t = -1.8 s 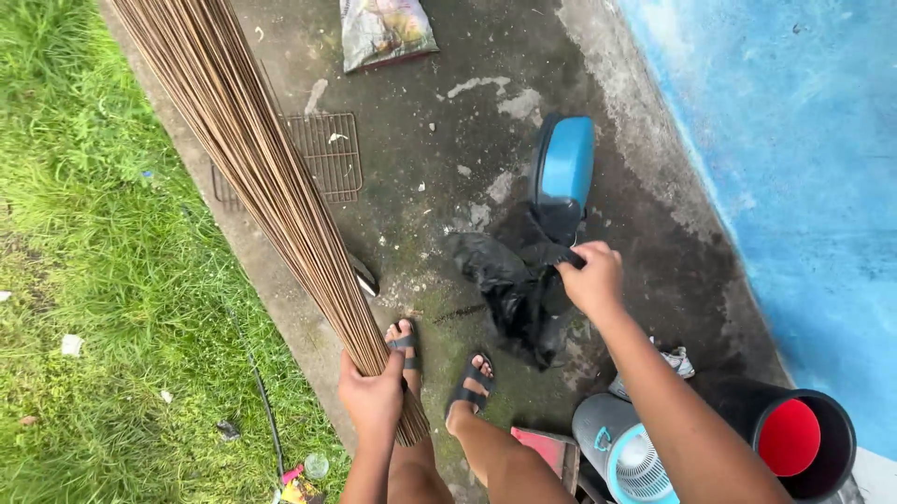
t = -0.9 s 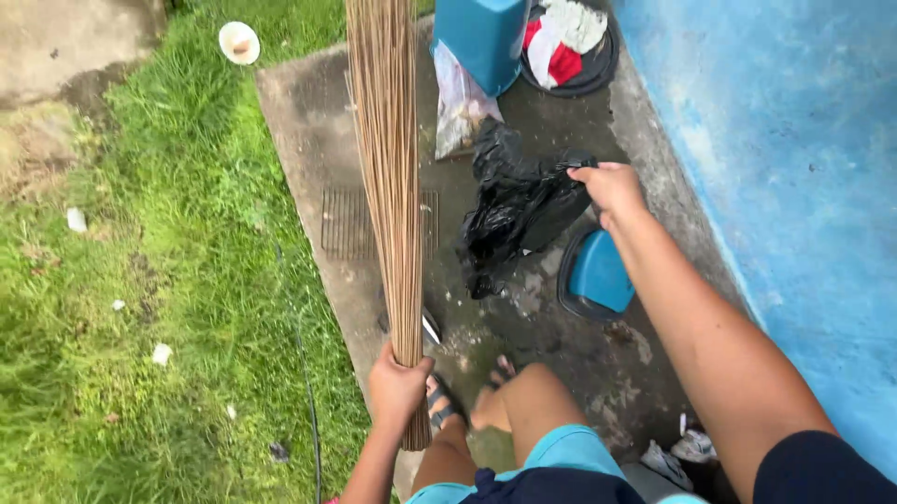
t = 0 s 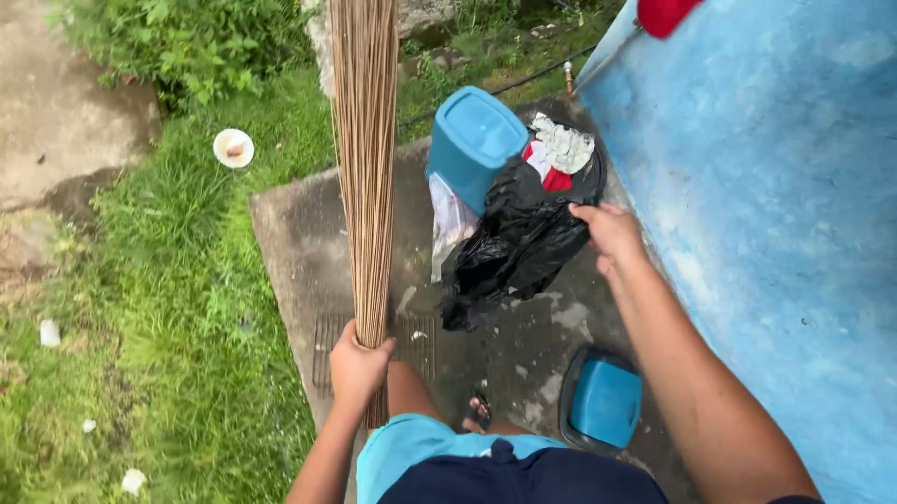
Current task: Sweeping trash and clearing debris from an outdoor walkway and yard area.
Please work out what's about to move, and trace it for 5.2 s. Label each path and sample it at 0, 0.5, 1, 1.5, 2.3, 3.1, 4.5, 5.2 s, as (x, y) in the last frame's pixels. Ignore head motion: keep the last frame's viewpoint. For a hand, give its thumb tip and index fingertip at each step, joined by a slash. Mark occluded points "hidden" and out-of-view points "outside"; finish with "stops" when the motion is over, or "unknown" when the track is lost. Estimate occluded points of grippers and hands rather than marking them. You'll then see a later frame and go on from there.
stick broom: (367, 182) (364, 74) (363, 97) (363, 108) (347, 126) (327, 126) (394, 163) (366, 178)
black plastic bag: (516, 241) (409, 202) (343, 179) stops
blue trash bin: (474, 143) (474, 143) (474, 143) (473, 156) (403, 192) (405, 168) (481, 83) (481, 83)
left hand: (390, 340)/(372, 328) (358, 207)/(347, 201) (382, 193)/(373, 192) (399, 183)/(391, 186) (388, 207)/(379, 207) (379, 225)/(370, 224) (414, 237)/(403, 237) (397, 265)/(384, 263)
right hand: (571, 209)/(578, 206) (424, 186)/(426, 187) (464, 154)/(473, 154) (497, 156)/(522, 136) (437, 177)/(462, 149) (408, 200)/(411, 194) (452, 196)/(454, 190) (453, 218)/(453, 215)

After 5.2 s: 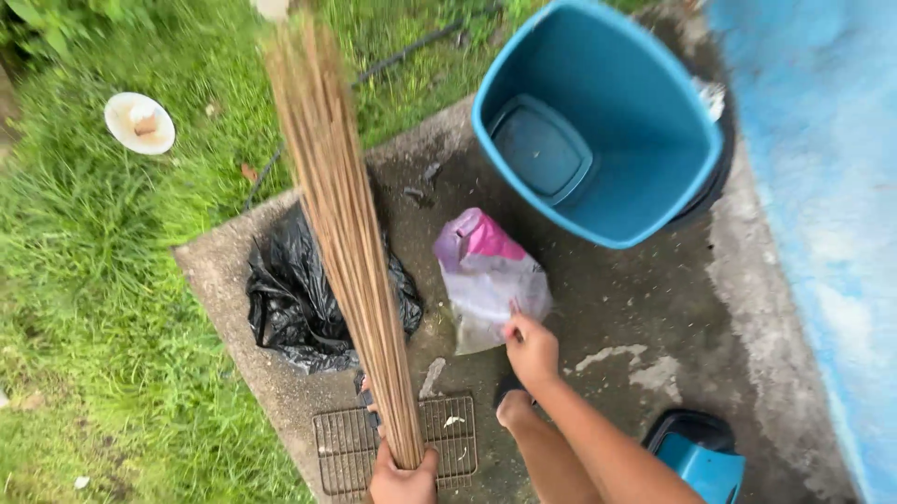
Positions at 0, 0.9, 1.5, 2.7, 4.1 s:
stick broom: (350, 259) (353, 166) (358, 210) (175, 301) (105, 369)
black plastic bag: (306, 294) (306, 294) (306, 294) (306, 294) (316, 343)
clear and pink plastic bag: (491, 280) outside (583, 194) stops
left hand: (427, 449)/(402, 429) (454, 427)/(425, 416) (466, 422)/(441, 409) (324, 449)/(303, 444) outside
right hand: (510, 330)/(510, 328) (849, 107)/(868, 127) (618, 218)/(628, 232) (383, 295)/(392, 292) (341, 283)/(339, 256)

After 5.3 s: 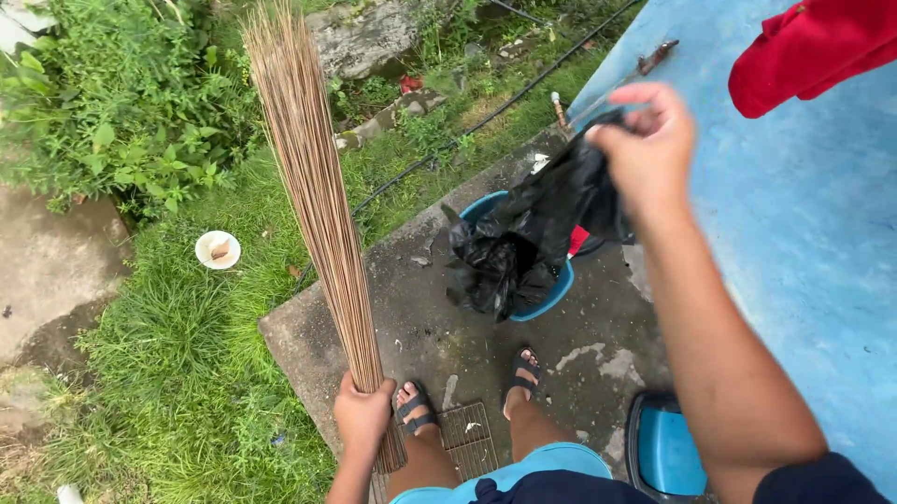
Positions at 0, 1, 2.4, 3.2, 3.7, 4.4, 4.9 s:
stick broom: (329, 231) (517, 210) (765, 415) (677, 364) (652, 348) (636, 335) (615, 326)
black plastic bag: (530, 231) (500, 254) stops
blue and black swing bin lid: (666, 445) (666, 445) (666, 445) (676, 441) (675, 438) (673, 405) (679, 413)
left hand: (386, 383)/(371, 377) (481, 364)/(468, 353) (649, 484)/(634, 465) (617, 442)/(615, 434) (596, 437)/(594, 426) (591, 428)/(586, 419) (583, 438)/(576, 424)
right hand: (597, 132)/(616, 97) (547, 373)/(546, 368) outside (666, 473)/(672, 496) (680, 473)/(678, 472) (688, 432)/(683, 438) (686, 440)/(677, 440)

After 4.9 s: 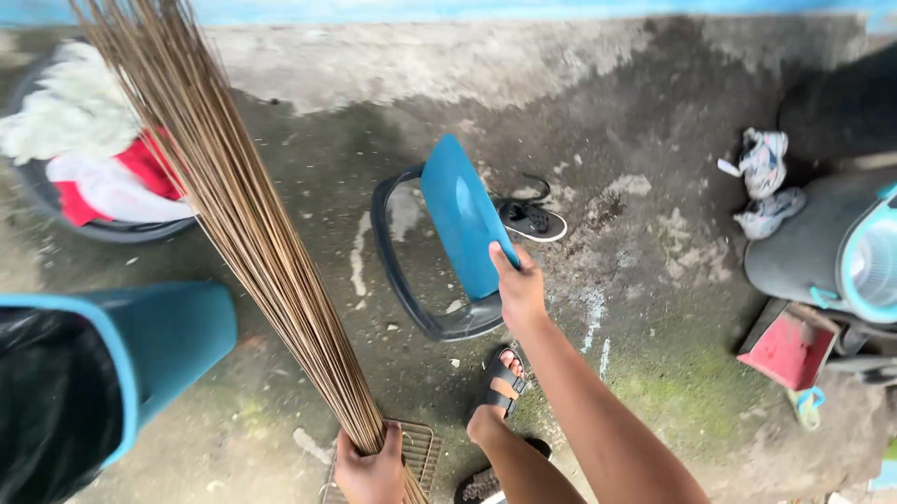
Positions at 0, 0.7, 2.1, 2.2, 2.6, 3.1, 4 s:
stick broom: (266, 259) outside outside outside outside outside outside
blue and black swing bin lid: (451, 238) outside outside outside stops
left hand: (389, 422)/(368, 416) outside outside outside outside outside outside
right hand: (495, 247)/(492, 254) outside outside outside outside outside outside

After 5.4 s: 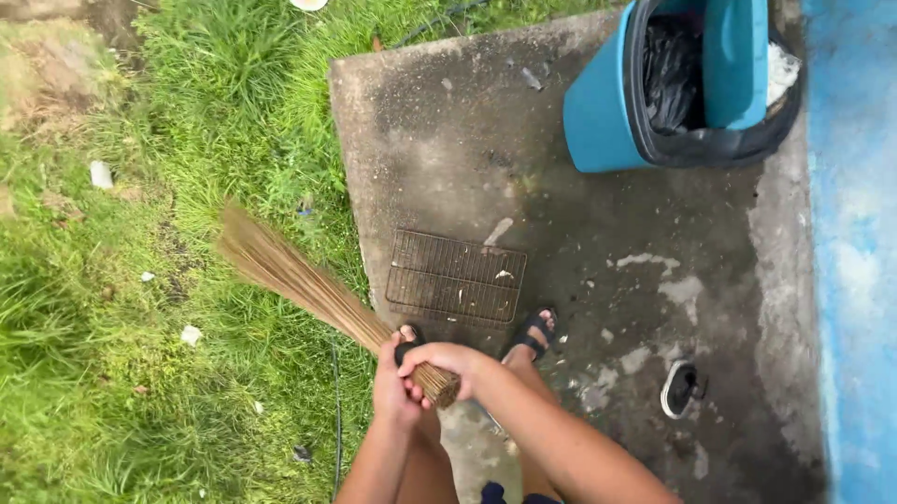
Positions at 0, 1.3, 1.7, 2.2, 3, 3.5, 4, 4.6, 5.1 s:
stick broom: (336, 305) (444, 345) (559, 371) (533, 412) (426, 379) (394, 345) outside outside outside
left hand: (388, 338)/(403, 357) (462, 382)/(475, 395) (554, 418)/(568, 434) (542, 459)/(556, 472) (447, 406)/(465, 417) (410, 406)/(411, 435) (507, 464)/(504, 463) outside (681, 497)/(657, 480)
right hand: (402, 370)/(407, 379) (459, 414)/(466, 428) (540, 448)/(540, 455) outside (443, 434)/(451, 444) (398, 444)/(399, 460) outside outside outside

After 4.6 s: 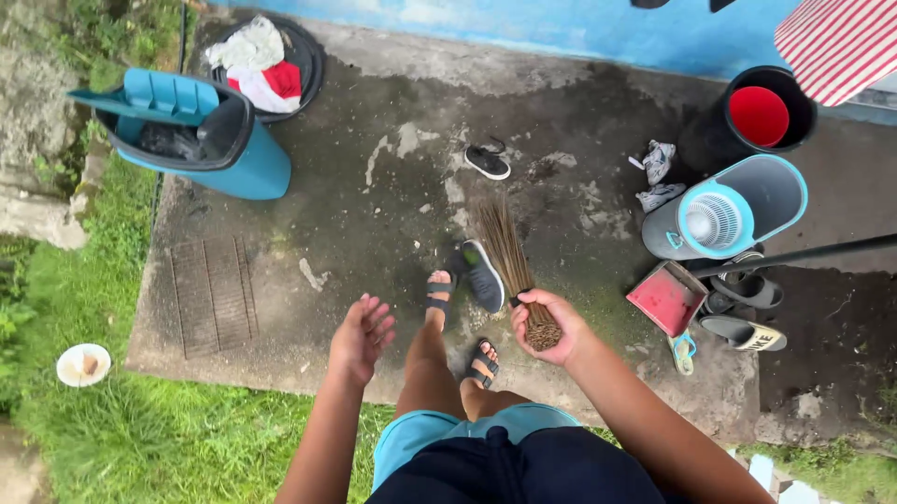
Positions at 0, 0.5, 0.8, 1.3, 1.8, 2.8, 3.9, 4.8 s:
stick broom: (513, 269) (441, 228) (430, 203) (505, 202) (615, 231) (644, 335) (805, 483) outside
left hand: (365, 299)/(380, 300) (379, 236)/(389, 243) (386, 203)/(393, 213) (455, 171)/(454, 184) (556, 190)/(547, 199) (601, 305)/(592, 305) (770, 354)/(760, 353) outside
right hand: (523, 295)/(516, 303) (442, 260)/(444, 267) (425, 244)/(420, 242) (485, 230)/(484, 236) (592, 235)/(586, 239) (613, 332)/(607, 331) (770, 433)/(767, 431) outside

